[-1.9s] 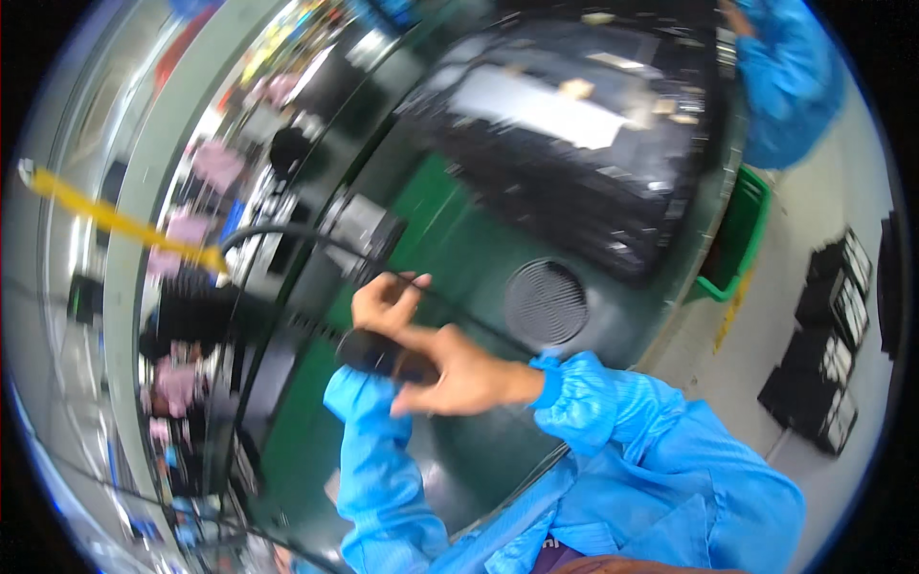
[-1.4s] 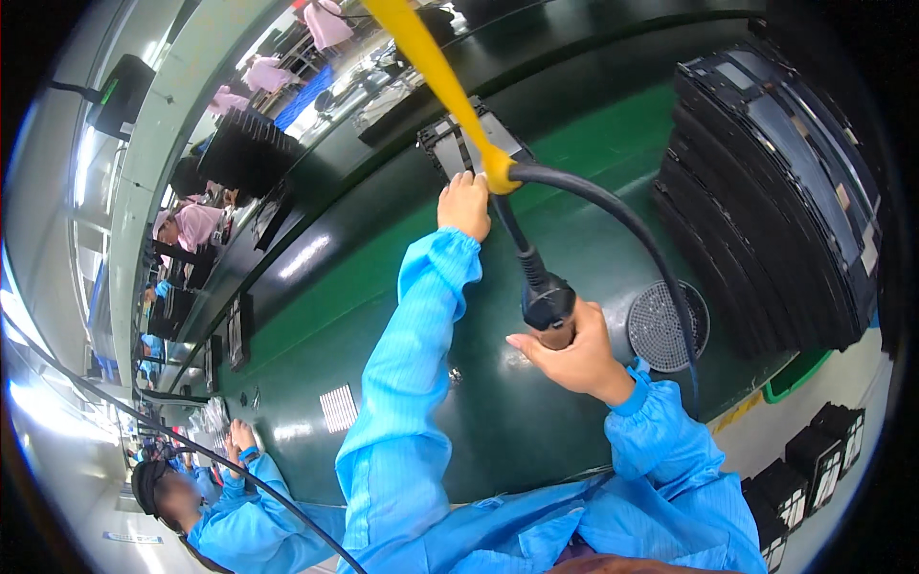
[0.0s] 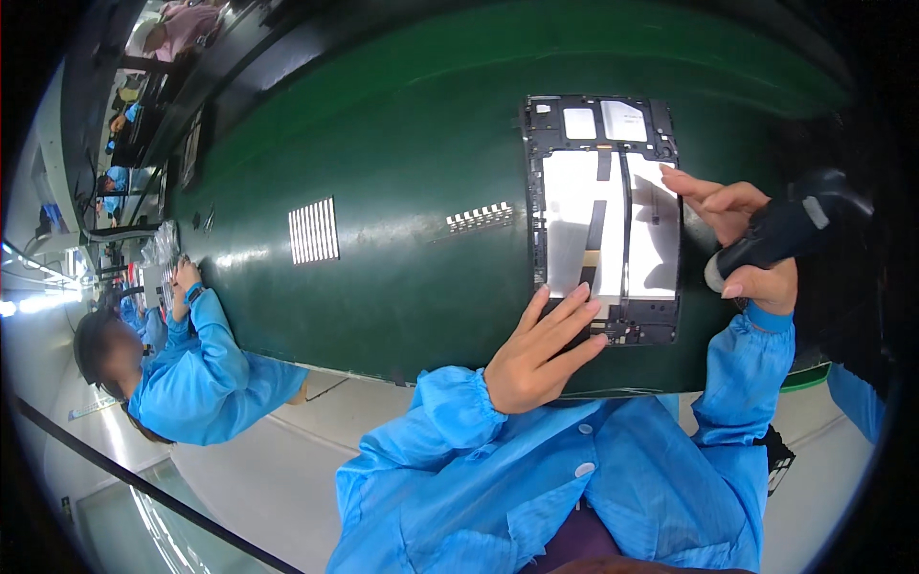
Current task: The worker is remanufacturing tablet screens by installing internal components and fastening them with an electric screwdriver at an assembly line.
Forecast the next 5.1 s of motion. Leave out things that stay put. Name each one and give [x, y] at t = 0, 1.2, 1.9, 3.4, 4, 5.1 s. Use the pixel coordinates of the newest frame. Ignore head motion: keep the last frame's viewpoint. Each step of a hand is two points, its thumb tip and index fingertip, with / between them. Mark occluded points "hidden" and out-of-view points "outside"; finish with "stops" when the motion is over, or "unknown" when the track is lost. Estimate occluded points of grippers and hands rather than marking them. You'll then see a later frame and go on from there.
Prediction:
black electric screwdriver: [783, 232] [797, 239] [793, 248] [841, 216] [852, 242] [658, 45]
tablet screen assembly: [603, 220] [629, 212] stops
strip of small metal clips: [480, 218] [494, 228] [486, 220] [506, 225] [500, 211] hidden
left hand: [577, 357]/[598, 337] [472, 249]/[461, 229] [466, 230]/[458, 218] [607, 279]/[624, 269] [508, 228]/[509, 213] [571, 162]/[571, 160]
right hand: [726, 301]/[710, 209] [748, 272]/[752, 175] [755, 270]/[759, 175] [791, 191]/[804, 180] [824, 207]/[840, 181] [550, 90]/[572, 37]

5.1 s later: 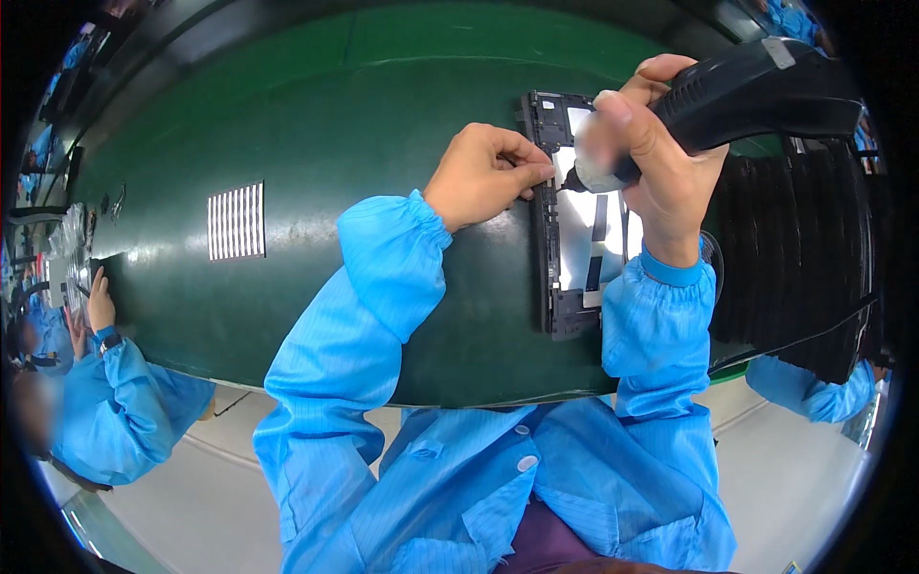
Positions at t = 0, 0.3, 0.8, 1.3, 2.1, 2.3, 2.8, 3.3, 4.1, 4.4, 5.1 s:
black electric screwdriver: [718, 103] [697, 90] [688, 88] [682, 107] [794, 244] [787, 233] [794, 238] [762, 158] [698, 105] [696, 119] [795, 238]
left hand: [549, 172]/[545, 170] [550, 172]/[532, 162] [550, 172]/[534, 162] [547, 171]/[532, 162] [539, 192]/[532, 107] [537, 180]/[525, 111] [539, 158]/[528, 110] [559, 162]/[551, 120] [563, 162]/[556, 123] [562, 162]/[558, 123] [579, 244]/[595, 222]
right hand: [606, 106]/[632, 63] [572, 101]/[604, 61] [565, 107]/[591, 73] [563, 107]/[593, 83] [755, 214]/[767, 209] [748, 205]/[757, 200] [751, 210]/[762, 207] [710, 135]/[725, 108] [585, 126]/[604, 94] [575, 136]/[610, 110] [765, 204]/[773, 188]

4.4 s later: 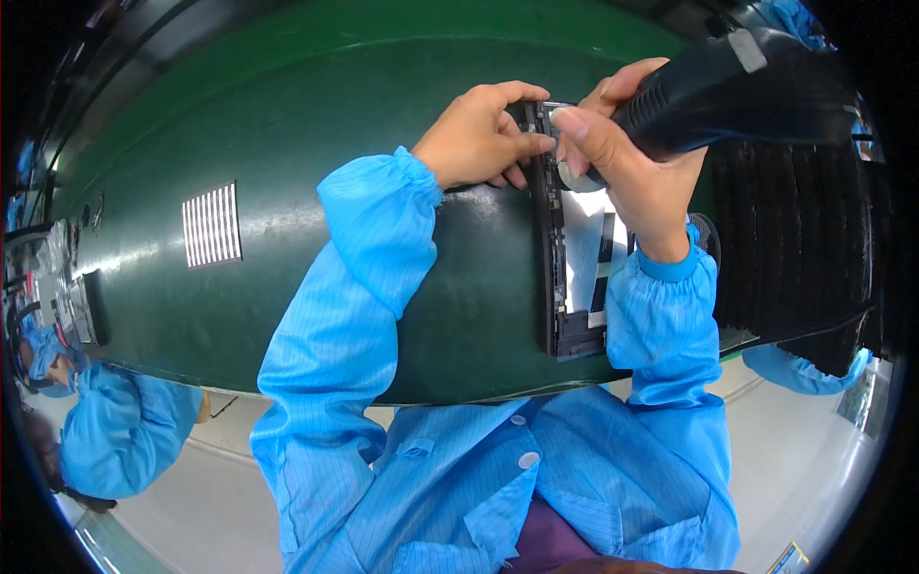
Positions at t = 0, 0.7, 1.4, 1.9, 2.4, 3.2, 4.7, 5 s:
black electric screwdriver: [696, 100] [798, 230] [707, 228] [579, 221] [641, 191] [667, 164] [800, 243] [791, 234]
tablet screen assembly: [603, 232] [603, 232] outside outside stops
tablet screen assembly: hidden hidden [802, 95] hidden hidden outside [585, 212] [588, 205]
left hand: [549, 143]/[544, 102] [569, 229]/[586, 206] [432, 7]/outside [609, 55]/[606, 23] [648, 39]/[655, 29] outside [559, 343]/[562, 320] [564, 346]/[572, 319]
right hand: [563, 117]/[601, 89] [768, 193]/[775, 176] [634, 219]/[670, 198] [577, 303]/[568, 226] [632, 217]/[658, 136] [641, 198]/[688, 143] [766, 216]/[784, 195] [747, 206]/[769, 186]

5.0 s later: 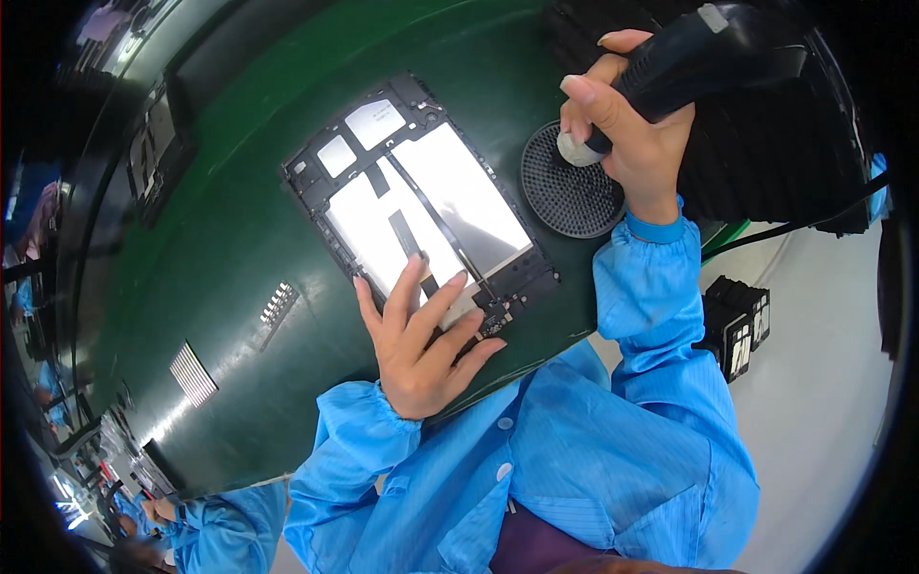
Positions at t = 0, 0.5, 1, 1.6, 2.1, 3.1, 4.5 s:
black electric screwdriver: [672, 72] [659, 73] [682, 133] [697, 175] [694, 131] [256, 189] [244, 175]
tablet screen assembly: [419, 210] [423, 228] stops
strip of small metal clips: [277, 307] [277, 307] [277, 307] [295, 294] [279, 291] stops
left hand: [487, 346]/[470, 323] [483, 347]/[476, 323] [432, 339]/[418, 314] [288, 310]/[275, 304] [273, 310]/[264, 313] [345, 216]/[343, 210] [352, 212]/[335, 205]
right hand: [576, 85]/[598, 33] [561, 97]/[583, 59] [643, 117]/[654, 66] [619, 126]/[625, 138] [621, 132]/[634, 69] [243, 232]/[188, 113] [236, 238]/[212, 189]

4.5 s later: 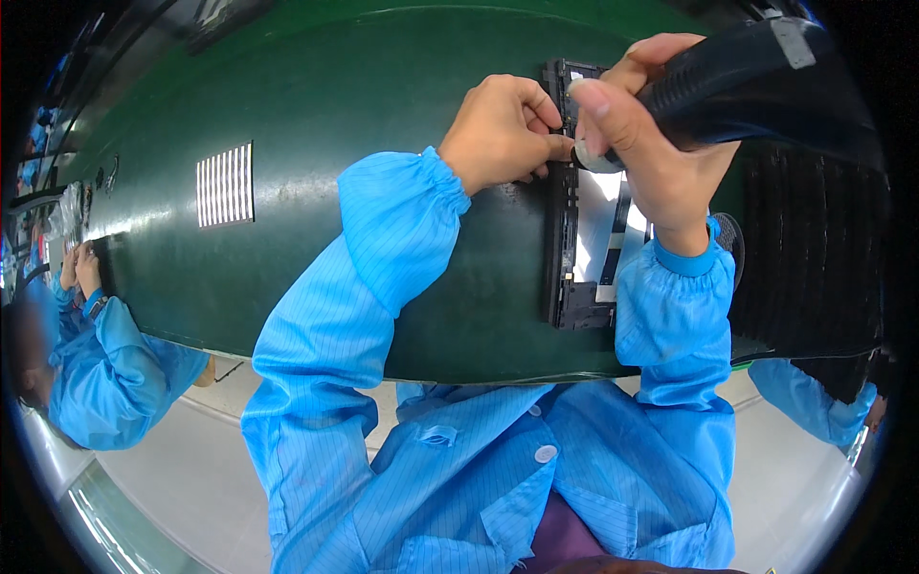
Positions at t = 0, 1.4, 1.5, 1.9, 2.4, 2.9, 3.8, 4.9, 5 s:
black electric screwdriver: [711, 93] [810, 242] [810, 241] [821, 254] [818, 159] [809, 149] [796, 138] [760, 147] [759, 147]
left hand: [567, 150]/[549, 131] [564, 178]/[549, 79] [565, 172]/[547, 80] [573, 151]/[544, 81] [597, 151]/[568, 90] [592, 181]/[601, 158] [578, 158]/[590, 131] [591, 147]/[590, 122] [591, 149]/[591, 124]
right hand: [588, 90]/[628, 40] [765, 210]/[789, 199] [765, 211]/[785, 201] [778, 219]/[801, 206] [737, 129]/[767, 72] [716, 110]/[758, 56] [686, 110]/[718, 58] [632, 124]/[682, 84] [643, 123]/[686, 81]

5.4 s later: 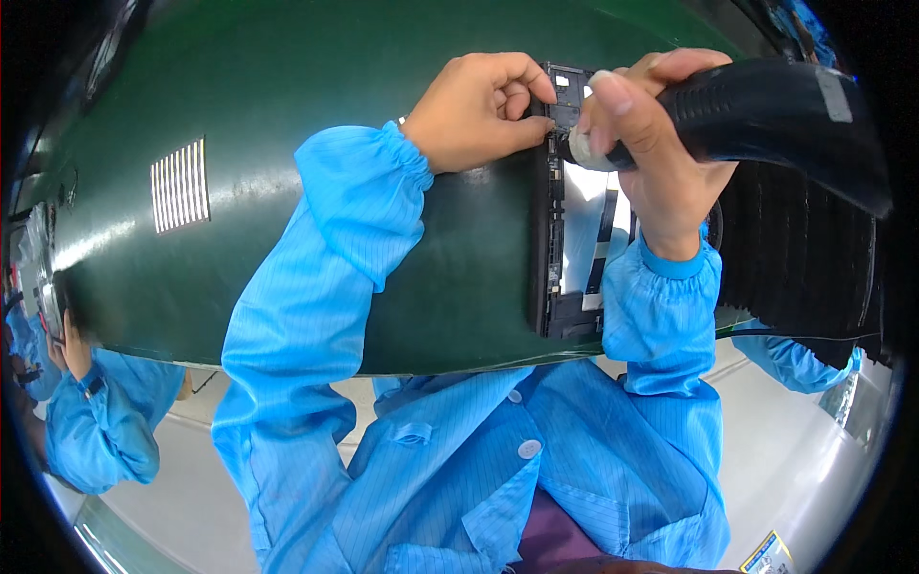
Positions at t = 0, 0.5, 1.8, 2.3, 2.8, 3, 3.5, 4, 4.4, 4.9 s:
black electric screwdriver: [732, 118] [785, 285] [729, 364] [713, 379] [716, 361] [738, 283] [723, 171] [649, 395] [676, 409] [672, 397]
tablet screen assembly: [603, 205] [604, 210] [734, 81] [871, 268] [864, 273] [864, 273] [864, 273] [864, 273] [869, 277] hidden
left hand: [544, 128]/[544, 103] [536, 120]/[536, 104] [781, 63]/[719, 50] unknown
right hand: [609, 95]/[656, 51] [733, 329]/[754, 263] [684, 423]/[691, 400] [671, 452]/[668, 422] [675, 441]/[673, 397] [690, 372]/[700, 302] [680, 187]/[700, 162] [633, 456]/[630, 405] [650, 475]/[645, 441] [649, 465]/[636, 434]

